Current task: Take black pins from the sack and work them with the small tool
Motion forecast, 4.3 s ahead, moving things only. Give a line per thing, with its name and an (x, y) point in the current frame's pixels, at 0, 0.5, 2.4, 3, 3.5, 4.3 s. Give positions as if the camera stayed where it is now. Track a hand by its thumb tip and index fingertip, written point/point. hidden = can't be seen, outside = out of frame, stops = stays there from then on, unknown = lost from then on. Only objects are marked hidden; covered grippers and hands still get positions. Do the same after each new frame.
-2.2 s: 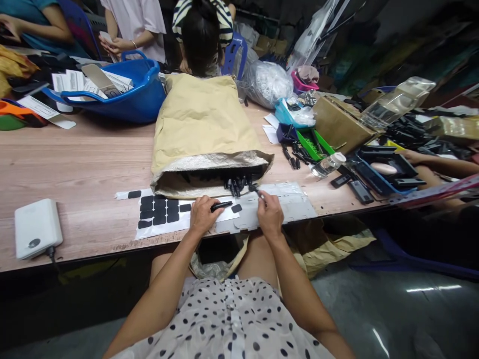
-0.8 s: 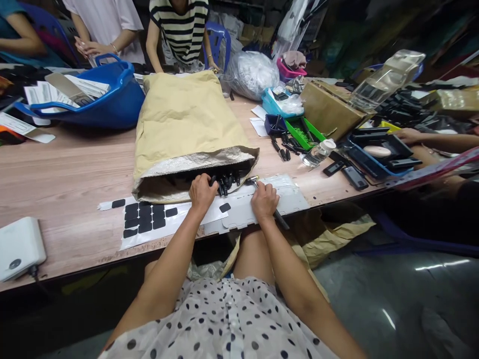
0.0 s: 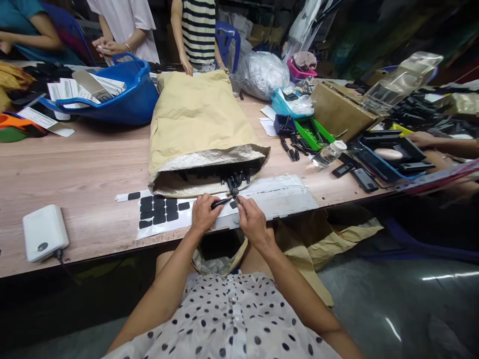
small hammer: (237, 199) (227, 205) (266, 179) (266, 179) (239, 198) (245, 194)
left hand: (219, 205)/(221, 201) (220, 205)/(221, 203) (186, 181)/(180, 181) (216, 204)/(217, 200) stops
right hand: (241, 204)/(235, 196) (232, 209)/(224, 200) (267, 185)/(266, 179) (268, 185)/(265, 179) (244, 203)/(236, 194) (249, 201)/(244, 192)

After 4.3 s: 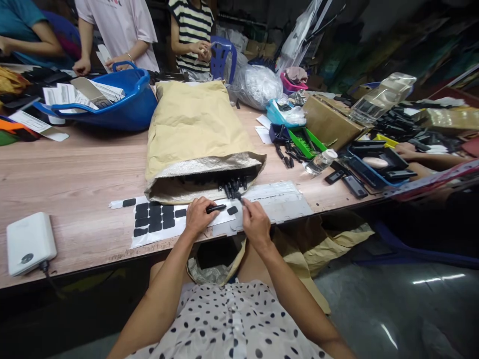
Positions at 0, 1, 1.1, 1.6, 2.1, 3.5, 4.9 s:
small hammer: (242, 200) (261, 187) (262, 188) (259, 187) (260, 188) (261, 193) (260, 185)
black pin: hidden hidden hidden (225, 190) (215, 208) (220, 208) hidden
right hand: (246, 207)/(240, 199) (262, 194)/(261, 188) (262, 194)/(261, 188) (261, 195)/(260, 188) (262, 193)/(260, 187) (262, 201)/(258, 193) (260, 191)/(259, 185)

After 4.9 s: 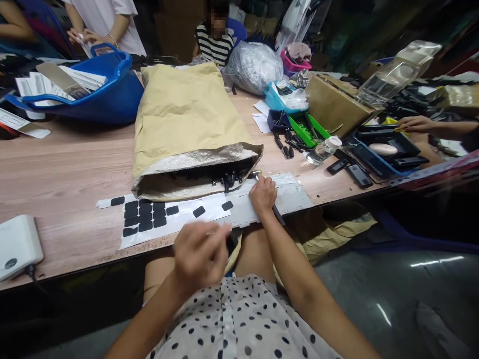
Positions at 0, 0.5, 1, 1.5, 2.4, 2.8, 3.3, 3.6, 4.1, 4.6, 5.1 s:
small hammer: (257, 177) (257, 176) (257, 178) (251, 190) (225, 205) (259, 183) (256, 180) stops
black pin: hidden hidden (208, 205) (212, 203) (213, 203) (214, 202) (226, 241) hidden hidden hidden hidden
right hand: (258, 184)/(257, 178) (256, 184)/(256, 177) (257, 183)/(257, 177) (253, 195)/(248, 188) (229, 208)/(222, 199) (261, 190)/(258, 183) (256, 184)/(255, 180) stops

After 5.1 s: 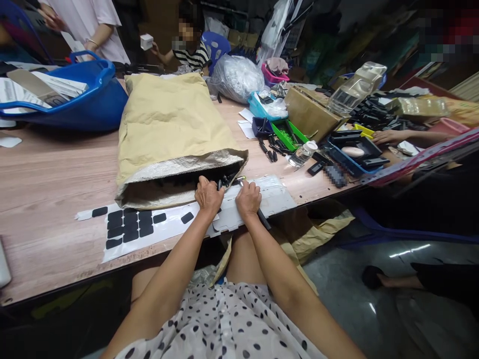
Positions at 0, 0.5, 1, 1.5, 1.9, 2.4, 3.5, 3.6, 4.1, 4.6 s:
small hammer: (242, 182) (242, 184) (244, 182) (244, 193) (222, 202) (215, 208) (210, 213) (210, 213) (210, 209) (217, 206)
black pin: (219, 184) (205, 205) (204, 210) (205, 209) (205, 208) (203, 209) (201, 211) (200, 210) (201, 211) (206, 210)
left hand: (220, 188)/(218, 189) (203, 210)/(203, 207) stops
right hand: (243, 188)/(241, 184) (244, 188)/(242, 184) (244, 188)/(243, 183) (245, 198)/(241, 189) (223, 209)/(216, 201) (219, 214)/(210, 206) (214, 217)/(205, 209) (214, 217)/(205, 209) (214, 215)/(205, 206) (222, 211)/(212, 202)

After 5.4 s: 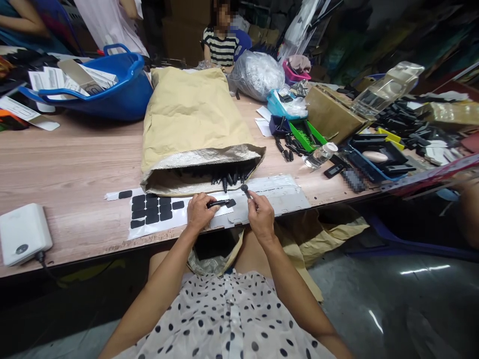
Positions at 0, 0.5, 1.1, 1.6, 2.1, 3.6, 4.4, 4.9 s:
small hammer: (249, 195) (262, 186) (233, 199) (223, 204) (260, 191) (257, 187) (241, 194) (230, 201)
black pin: hidden hidden hidden hidden hidden (222, 182) (215, 202) (216, 202)
left hand: (215, 206)/(217, 203) (214, 205)/(216, 203) (214, 206)/(217, 202) (214, 206)/(217, 203) (213, 207)/(217, 201) (225, 186)/(220, 184) (213, 205)/(214, 201) (215, 205)/(216, 202)
right hand: (251, 200)/(245, 191) (262, 193)/(260, 186) (235, 204)/(228, 196) (227, 209)/(219, 201) (261, 195)/(257, 188) (258, 192)/(257, 186) (246, 199)/(239, 191) (233, 206)/(225, 199)

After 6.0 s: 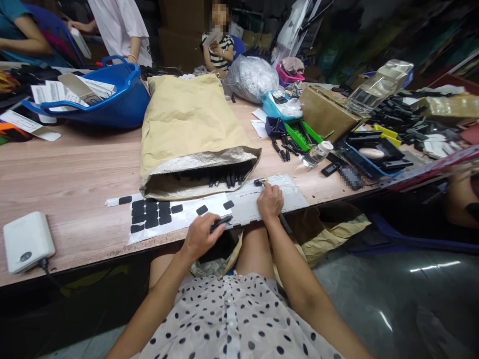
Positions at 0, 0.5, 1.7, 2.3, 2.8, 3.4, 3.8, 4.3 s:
small hammer: (263, 183) (264, 183) (263, 184) (230, 207) (226, 208) (259, 187) stops
left hand: (222, 225)/(221, 224) (226, 245)/(224, 242) (213, 210)/(215, 206) (215, 210)/(219, 206) (216, 210)/(219, 207) (215, 212)/(218, 207) stops
right hand: (265, 191)/(263, 184) (265, 190)/(263, 184) (265, 190)/(262, 184) (235, 210)/(227, 203) (231, 211)/(223, 205) (261, 194)/(258, 188) stops

